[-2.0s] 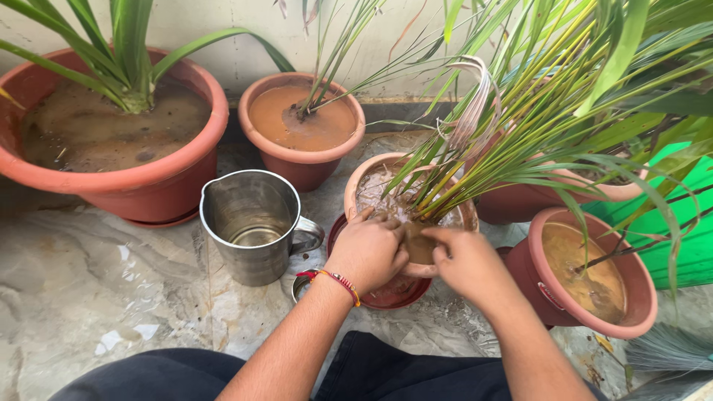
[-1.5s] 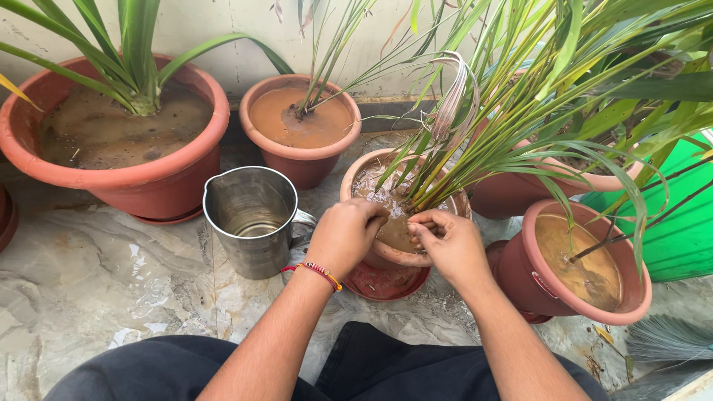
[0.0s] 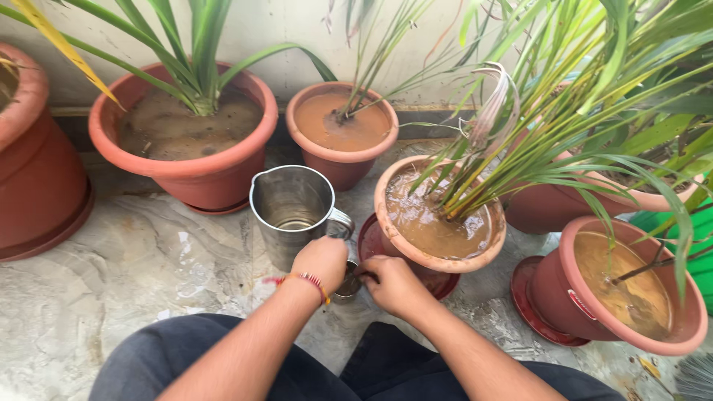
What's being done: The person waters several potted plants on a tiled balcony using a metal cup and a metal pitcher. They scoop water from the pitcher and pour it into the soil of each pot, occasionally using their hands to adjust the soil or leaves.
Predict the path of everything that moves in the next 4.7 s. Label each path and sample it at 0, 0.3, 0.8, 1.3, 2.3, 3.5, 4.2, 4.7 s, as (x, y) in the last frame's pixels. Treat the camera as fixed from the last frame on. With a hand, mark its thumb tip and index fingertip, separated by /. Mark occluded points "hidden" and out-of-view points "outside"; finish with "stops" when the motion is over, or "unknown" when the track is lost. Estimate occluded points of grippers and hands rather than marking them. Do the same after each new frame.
small steel cup: (348, 282) (347, 282) (347, 282) (347, 283) (443, 229) (510, 196) (505, 197) (501, 196)
left hand: (336, 265)/(335, 264) (322, 270)/(325, 268) (331, 299)/(335, 262) (354, 307)/(354, 264) (455, 254)/(431, 196) (455, 202)/(456, 193) stops
right hand: (365, 280)/(356, 274) (342, 289)/(341, 289) (347, 291)/(344, 290) (352, 279)/(343, 275) (436, 261)/(454, 207) (493, 224)/(535, 184) stops

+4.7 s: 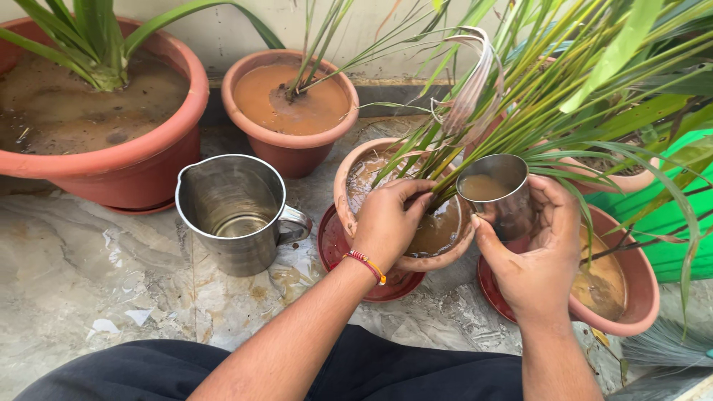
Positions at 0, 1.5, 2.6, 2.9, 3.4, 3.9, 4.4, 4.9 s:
small steel cup: (497, 195) (504, 201) (461, 213) (473, 190) (487, 134) (477, 156) stops
left hand: (429, 196)/(430, 186) (414, 204)/(413, 194) (401, 163)/(391, 132) (402, 166)/(408, 149) (404, 173)/(412, 157) (404, 182)/(416, 171) stops
right hand: (477, 222)/(530, 178) (482, 227)/(534, 184) (444, 246)/(492, 191) (452, 220)/(508, 164) (459, 158)/(518, 101) (457, 180)/(507, 125) (453, 182)/(501, 126) (451, 182)/(498, 125)

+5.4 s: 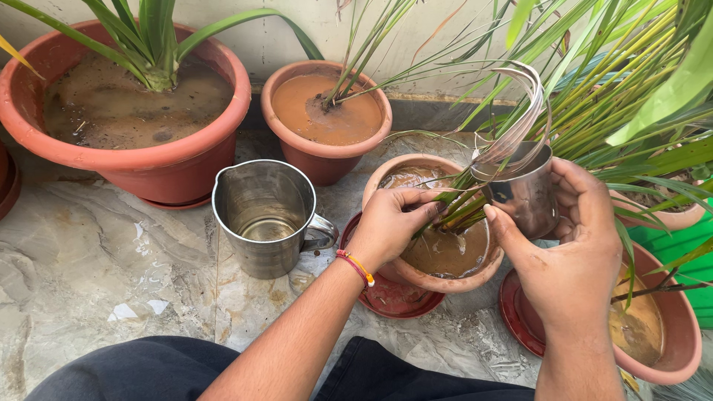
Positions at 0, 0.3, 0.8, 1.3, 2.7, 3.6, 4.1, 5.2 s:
left hand: (439, 210)/(446, 199) (434, 212)/(444, 198) (431, 209)/(443, 194) (430, 209)/(441, 195) (428, 204)/(446, 192) (431, 209)/(442, 195) (432, 209)/(441, 196) (429, 206)/(435, 188)

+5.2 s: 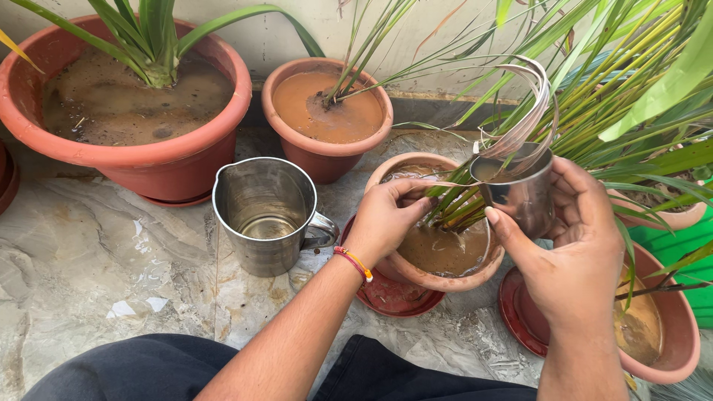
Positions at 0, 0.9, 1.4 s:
small steel cup: (515, 189) (589, 231) (655, 231)
left hand: (430, 204)/(435, 186) (456, 225)/(427, 159) (497, 261)/(504, 230)
right hand: (497, 214)/(547, 159) (570, 264)/(617, 200) (615, 259)/(685, 205)

